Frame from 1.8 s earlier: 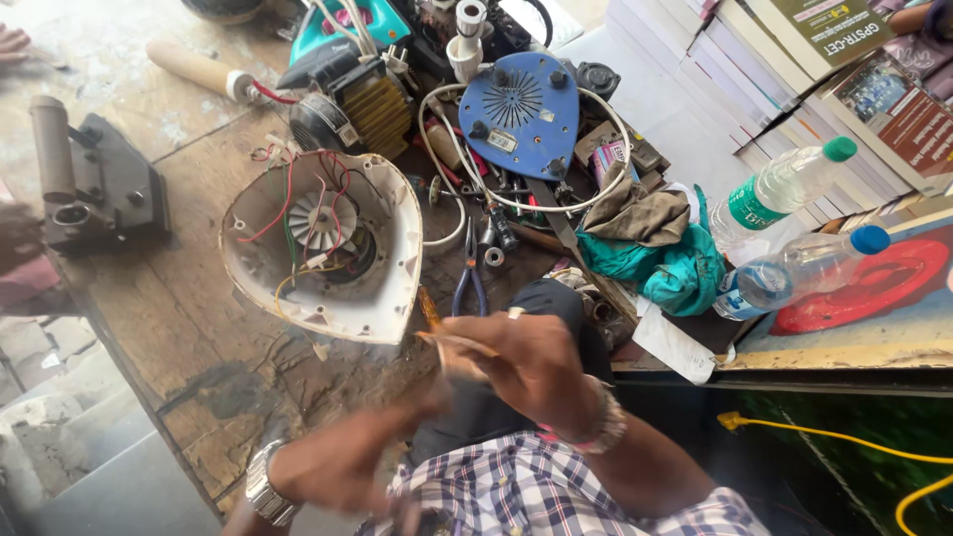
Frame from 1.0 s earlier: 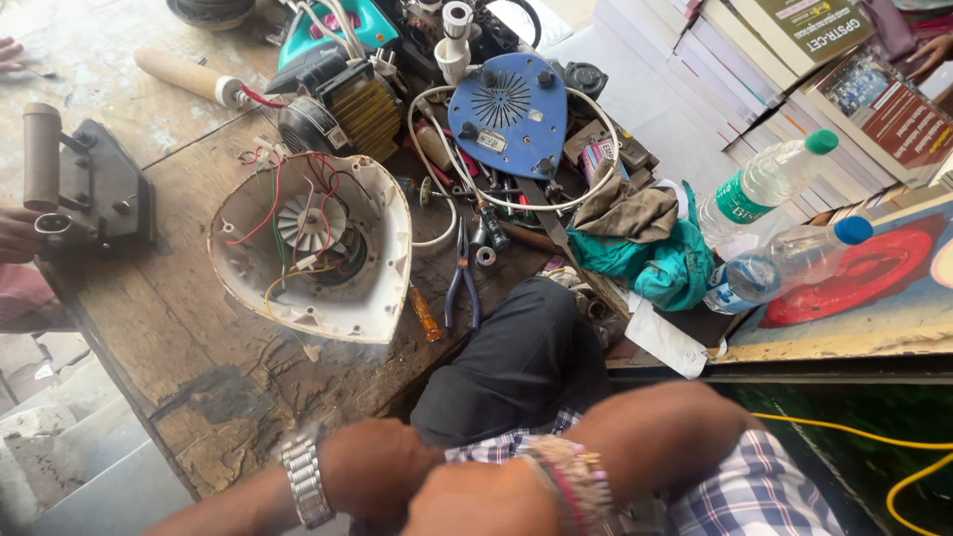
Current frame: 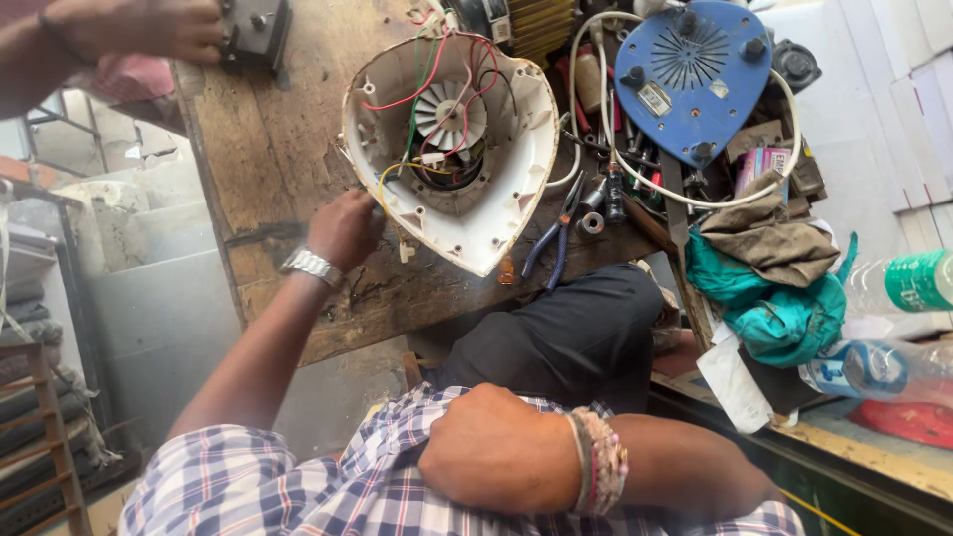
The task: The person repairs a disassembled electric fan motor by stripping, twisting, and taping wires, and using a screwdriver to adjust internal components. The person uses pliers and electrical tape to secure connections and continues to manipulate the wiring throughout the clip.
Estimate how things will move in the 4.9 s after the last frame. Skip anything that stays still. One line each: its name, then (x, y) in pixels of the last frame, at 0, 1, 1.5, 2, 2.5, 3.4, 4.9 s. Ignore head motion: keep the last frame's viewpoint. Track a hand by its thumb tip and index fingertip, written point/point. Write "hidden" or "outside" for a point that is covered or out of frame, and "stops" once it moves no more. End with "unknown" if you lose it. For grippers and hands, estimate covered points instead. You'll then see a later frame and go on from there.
white plastic motor housing with fan and wires: (451, 146) (451, 146) (451, 146) (451, 146) (451, 146) (466, 178) (472, 171)
blue-handled needle-nose pliers: (555, 235) (637, 222) (712, 209) (642, 155) (627, 150) (467, 96) (502, 83)
small metal screw: hidden hidden hidden (482, 164) (478, 172) hidden (436, 119)
left hand: (384, 216)/(375, 211) (401, 237)/(412, 220) (483, 276)/(498, 262) (467, 167)/(485, 164) (459, 173)/(478, 168) (387, 92)/(405, 80) (423, 124)/(422, 89)
right hand: (455, 478)/(457, 472) (552, 274)/(536, 245) (807, 166)/(784, 156) (760, 143)/(847, 40) (748, 119)/(796, 47) (491, 31)/(496, 18) (548, 13)/outside

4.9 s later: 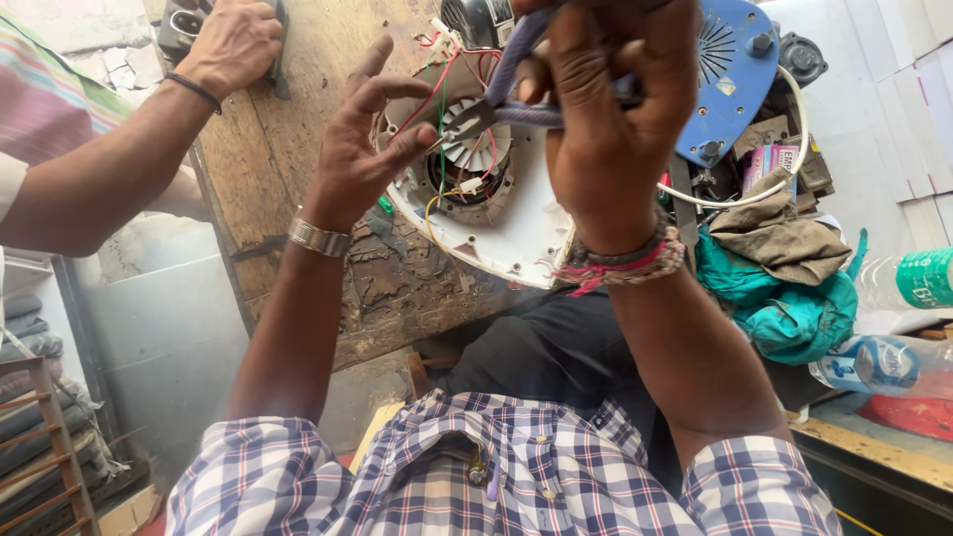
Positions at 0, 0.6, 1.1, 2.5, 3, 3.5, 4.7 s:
white plastic motor housing with fan and wires: (479, 179) (479, 179) (487, 165) (494, 161) (491, 164) (492, 159) (479, 182)
blue-handled needle-nose pliers: (514, 95) (505, 92) (433, 107) (435, 106) (434, 110) (405, 133) hidden
small metal screw: (448, 137) (428, 139) hidden hidden hidden hidden hidden
left hand: (427, 132)/(424, 96) (414, 148)/(427, 117) (397, 109)/(403, 58) (395, 112)/(399, 66) (393, 114)/(399, 65) (401, 119)/(403, 65) (389, 125)/(401, 94)
right hand: (565, 26)/outside (579, 13)/outside (423, 80)/(423, 80) (419, 109)/(426, 109) (414, 112)/(423, 111) (397, 139)/(405, 135) (532, 314)/(517, 298)

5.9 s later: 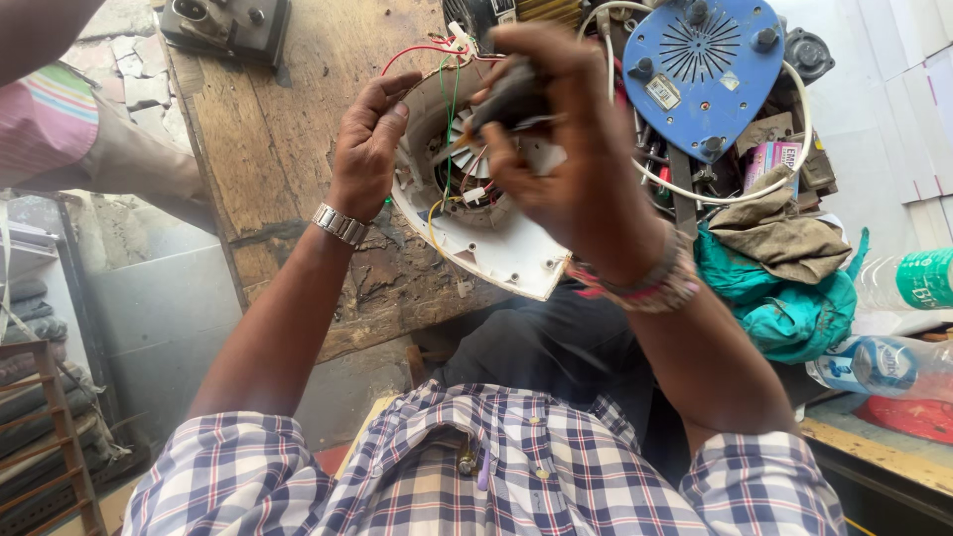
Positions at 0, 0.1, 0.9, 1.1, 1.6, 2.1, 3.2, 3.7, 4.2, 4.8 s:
white plastic motor housing with fan and wires: (474, 182) (485, 179) (493, 181) (495, 182) (493, 174) stops
black-handled screwdriver with orange collar: (496, 113) (466, 125) (468, 123) (467, 122) hidden hidden hidden hidden hidden hidden
right hand: (486, 124)/(513, 49) (453, 143)/(443, 69) (461, 142)/(450, 69) (457, 141)/(452, 71) (414, 193)/(378, 149) (410, 175)/(395, 97) (400, 139)/(365, 90) (403, 157)/(356, 86) (424, 154)/(410, 79) (415, 154)/(378, 83)

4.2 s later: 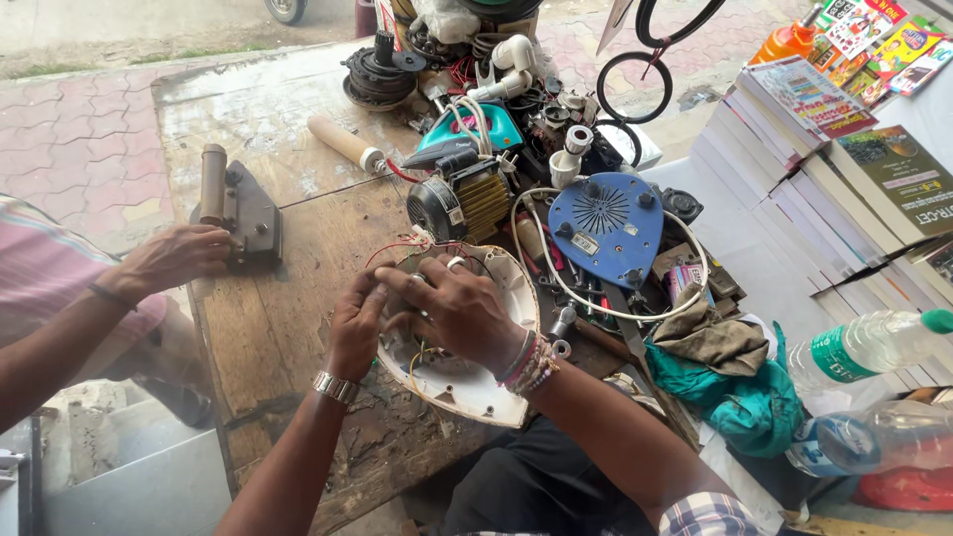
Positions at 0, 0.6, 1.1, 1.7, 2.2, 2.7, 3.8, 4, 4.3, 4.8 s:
right hand: (398, 323)/(383, 269) (391, 325)/(359, 278) (396, 319)/(378, 269) (389, 333)/(370, 280) (390, 322)/(365, 291) (397, 334)/(373, 279) (386, 321)/(361, 281) (385, 323)/(353, 287) (385, 327)/(366, 291) (387, 326)/(365, 277)

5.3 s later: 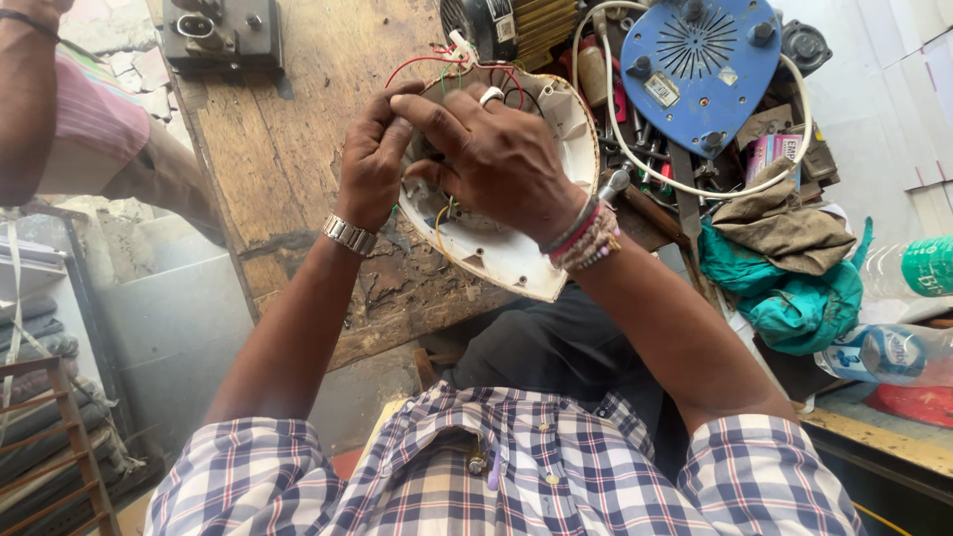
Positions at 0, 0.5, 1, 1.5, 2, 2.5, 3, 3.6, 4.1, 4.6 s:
white plastic motor housing with fan and wires: (499, 183) (490, 182) (489, 182) (489, 182) (489, 180) (485, 179) (479, 177) (481, 176) (481, 182) (489, 183)
left hand: (405, 120)/(418, 93) (406, 121)/(417, 89) (402, 124)/(416, 89) (407, 119)/(418, 87) (406, 121)/(417, 87) (399, 118)/(414, 83) (400, 118)/(414, 94) (405, 128)/(406, 114) (404, 126)/(414, 96) (412, 113)/(423, 82)
right hand: (422, 171)/(409, 94) (414, 170)/(381, 119) (421, 171)/(391, 107) (417, 170)/(399, 125) (414, 171)/(387, 118) (418, 183)/(397, 118) (417, 161)/(395, 119) (392, 150)/(389, 129) (402, 167)/(418, 161) (422, 147)/(397, 102)

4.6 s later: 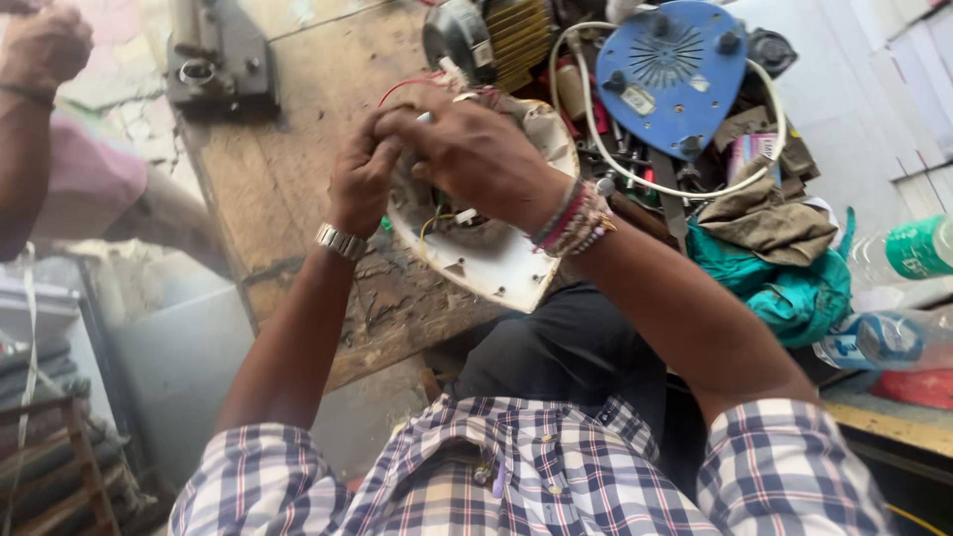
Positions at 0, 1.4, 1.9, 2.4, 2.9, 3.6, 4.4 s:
white plastic motor housing with fan and wires: (479, 198) (501, 178) (505, 161) stops
black-handled screwdriver with orange collar: hidden (496, 289) (530, 301) (532, 284) (528, 296) (553, 283) (618, 277)
left hand: (401, 136)/(410, 108) (430, 259)/(426, 205) (451, 257)/(443, 225) (449, 257)/(447, 228) (448, 265)/(449, 232) (445, 266)/(461, 234) (444, 271)/(452, 234)
right hand: (411, 167)/(385, 126) (519, 335)/(521, 302) (540, 337)/(544, 302) (543, 315)/(545, 278) (546, 316)/(540, 296) (570, 309)/(563, 285) (640, 313)/(645, 280)

